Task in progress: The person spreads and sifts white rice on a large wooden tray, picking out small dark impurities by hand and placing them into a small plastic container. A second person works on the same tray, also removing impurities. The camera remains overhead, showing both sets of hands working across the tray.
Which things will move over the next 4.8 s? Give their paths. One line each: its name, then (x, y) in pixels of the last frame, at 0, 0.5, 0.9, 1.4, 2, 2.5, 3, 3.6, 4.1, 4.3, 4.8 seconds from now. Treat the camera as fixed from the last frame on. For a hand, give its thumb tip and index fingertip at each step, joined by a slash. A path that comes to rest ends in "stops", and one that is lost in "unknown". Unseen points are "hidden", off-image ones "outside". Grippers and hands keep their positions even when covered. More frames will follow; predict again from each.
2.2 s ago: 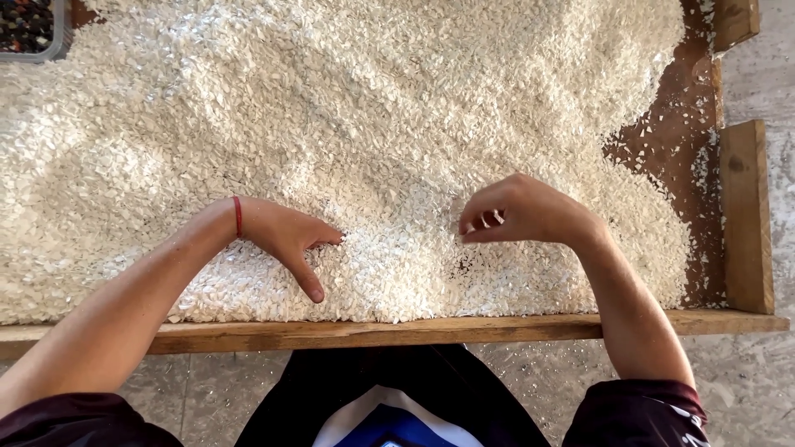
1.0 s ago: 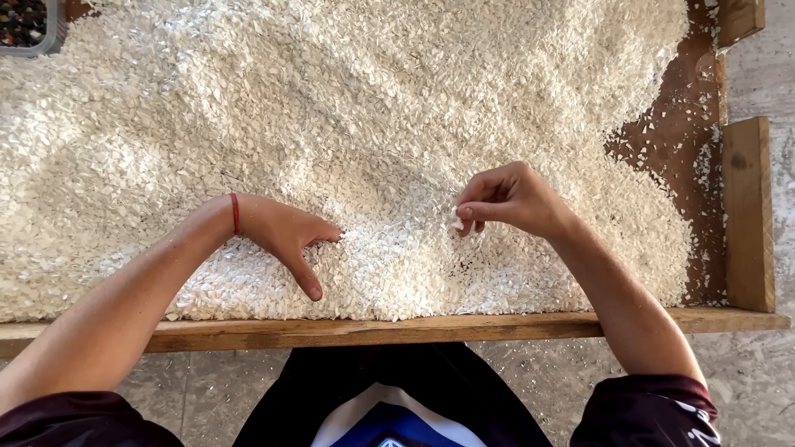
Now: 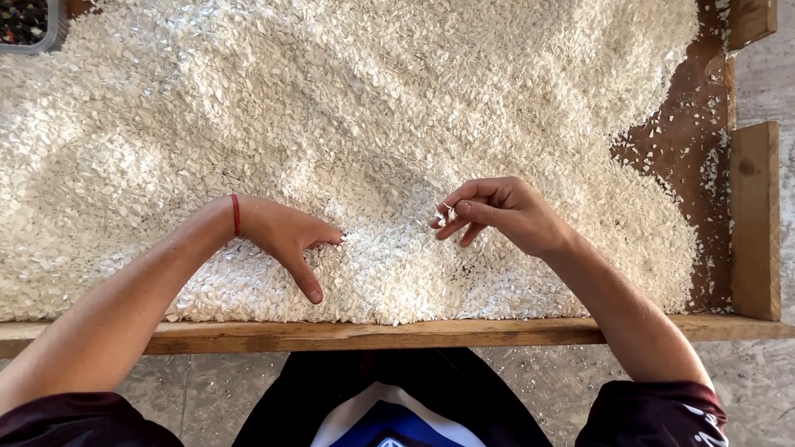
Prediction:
pile of white rice flakes: (363, 155) (363, 155) (363, 155) (363, 155) (363, 155) (363, 155) (372, 109) (389, 128) (375, 117) (377, 119) (384, 123)
small impurity speck: (450, 212) (450, 217) (415, 237) (278, 164) (59, 11) hidden hidden hidden hidden hidden hidden
left hand: (315, 294)/(340, 251) (316, 294)/(336, 250) (312, 304)/(336, 249) (303, 311)/(364, 239) (291, 305)/(357, 242) (327, 287)/(329, 257) (386, 260)/(400, 220) (356, 268)/(384, 218) (352, 216)/(366, 158) (350, 212)/(359, 169) (288, 144)/(285, 140)
right hand: (456, 207)/(440, 210) (458, 217)/(451, 214) (426, 235)/(421, 235) (287, 169)/(281, 158) (70, 14)/(57, 6) (439, 142)/(425, 97) (513, 166)/(514, 130) (485, 244)/(445, 187) (437, 304)/(400, 286) (455, 259)/(423, 239) (500, 173)/(484, 159)

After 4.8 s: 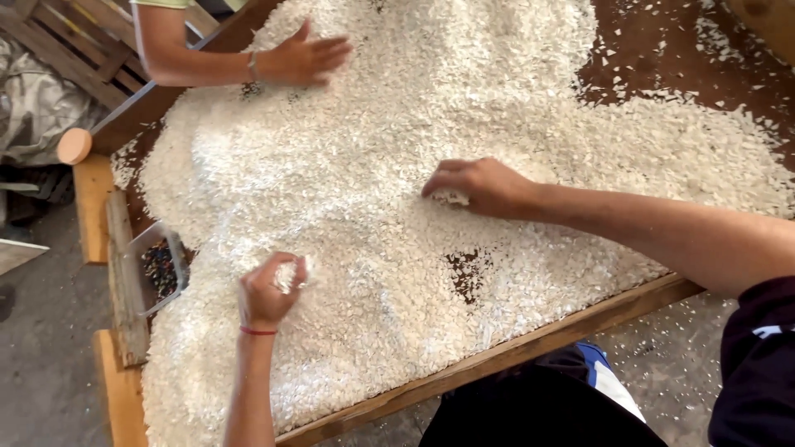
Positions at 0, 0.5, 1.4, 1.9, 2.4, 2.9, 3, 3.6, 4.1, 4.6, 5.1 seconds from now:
left hand: (303, 267)/(300, 266) (288, 250)/(256, 230) (361, 283)/(342, 223) (369, 290)/(332, 220) (379, 309)/(369, 275) (357, 290)/(353, 280) (358, 290)/(352, 280) (333, 270)/(332, 289) (287, 255)/(286, 254) (383, 335)/(367, 237) (393, 314)/(382, 284)
right hand: (452, 197)/(425, 197) (431, 187)/(426, 153) (425, 287)/(401, 263) (412, 278)/(394, 219) (438, 275)/(421, 292) (442, 274)/(409, 271) (428, 288)/(408, 281) (435, 294)/(447, 287) (440, 273)/(424, 270) (440, 348)/(378, 287) (440, 293)/(418, 298)

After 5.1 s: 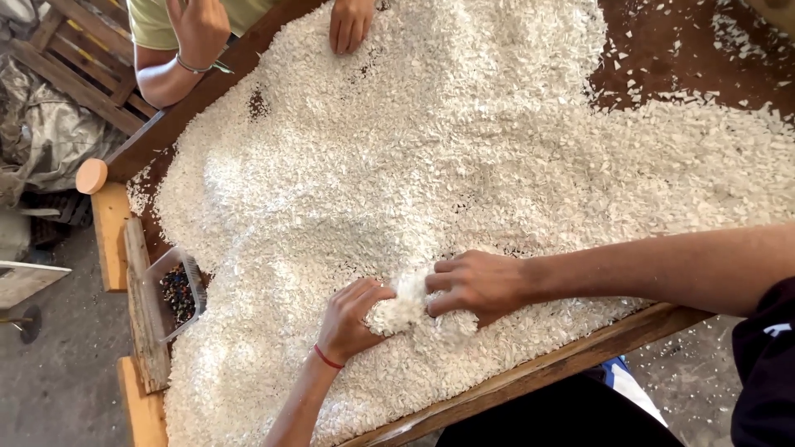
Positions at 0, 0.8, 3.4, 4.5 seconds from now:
pile of white rice flakes: (400, 211) (400, 214) (336, 243) (332, 255)
left hand: (410, 330)/(397, 300) (357, 293)/(361, 284) (376, 296)/(363, 289) (372, 283)/(377, 269)
right hand: (456, 307)/(435, 313) (446, 299)/(463, 298) (474, 283)/(473, 284) (436, 291)/(459, 279)

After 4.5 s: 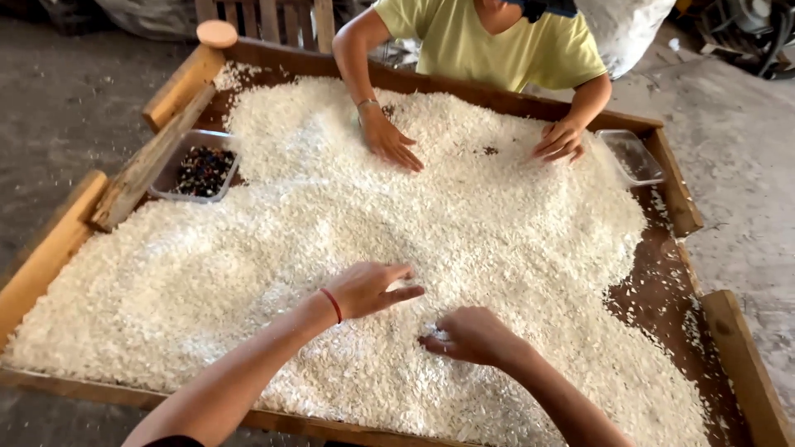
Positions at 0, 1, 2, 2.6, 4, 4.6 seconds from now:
pile of white rice flakes: (379, 255) (400, 262) (387, 259) (379, 260) stops
left hand: (420, 298)/(405, 293) (405, 363)/(415, 333) (403, 350)/(389, 333) (400, 356)/(412, 327) (425, 317)/(403, 332) (422, 320)/(396, 329)
right hand: (424, 346)/(447, 351) (454, 307)/(465, 308) (478, 274)/(454, 274) (456, 296)/(434, 300) (442, 409)/(437, 415) (426, 422)/(423, 427)

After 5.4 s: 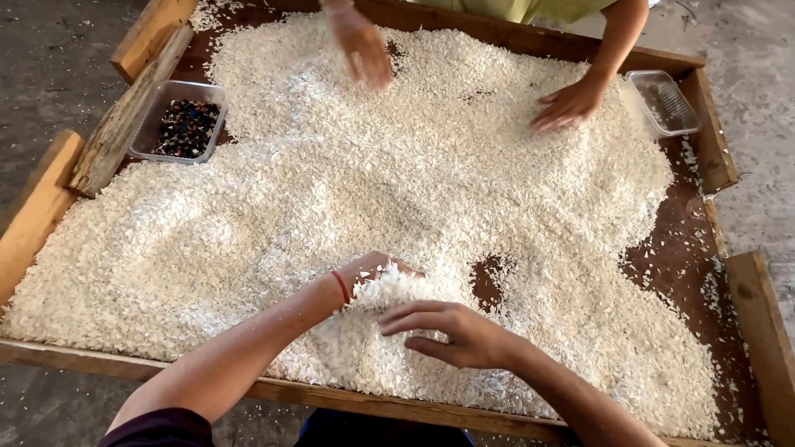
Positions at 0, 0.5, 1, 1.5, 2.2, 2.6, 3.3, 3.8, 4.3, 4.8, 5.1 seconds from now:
small impurity speck: hidden hidden hidden hidden hidden hidden hidden hidden (444, 334) (441, 327) (438, 318)
left hand: (394, 288)/(400, 276) (390, 291)/(394, 289) (402, 289)/(410, 273) (407, 250)/(417, 226) (427, 277)/(423, 222) (427, 271)/(423, 225) (424, 273)/(420, 227) stops
right hand: (406, 348)/(383, 338) (417, 341)/(400, 334) (428, 330)/(419, 328) (438, 298)/(426, 285) (424, 263)/(432, 235) (457, 339)/(449, 329) (446, 357)/(451, 343) (436, 354)/(438, 342) (449, 343)/(444, 337) (444, 332)/(439, 330) (443, 317)/(435, 316)

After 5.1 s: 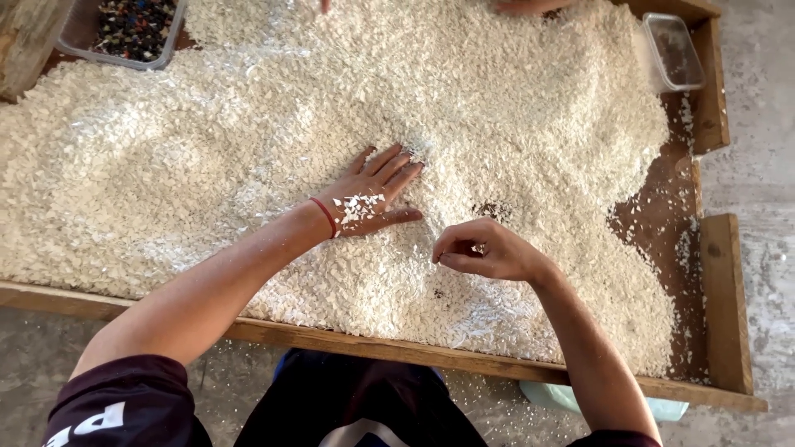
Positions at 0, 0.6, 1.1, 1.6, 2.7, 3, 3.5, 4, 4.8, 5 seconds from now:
pile of white rice flakes: (358, 164) (358, 164) (358, 164) (358, 164) (358, 164) (358, 164) (328, 121) (326, 127) (317, 131) (341, 132)
small impurity speck: (436, 261) (431, 250) (427, 245) (416, 249) hidden hidden hidden hidden hidden hidden
left hand: (424, 219)/(419, 167) (425, 221)/(421, 167) (424, 223)/(420, 169) (423, 226)/(422, 168) (422, 231)/(427, 169) (416, 228)/(417, 167) (361, 236)/(368, 185) (347, 244)/(355, 198) (394, 207)/(403, 161) (407, 213)/(415, 167)
right hand: (442, 260)/(433, 258) (436, 249)/(428, 255) (434, 248)/(432, 242) (426, 254)/(422, 247) outside (143, 67)/(143, 66) (252, 205)/(223, 209) (258, 83)/(221, 99) (246, 198)/(207, 154) (296, 173)/(282, 131)

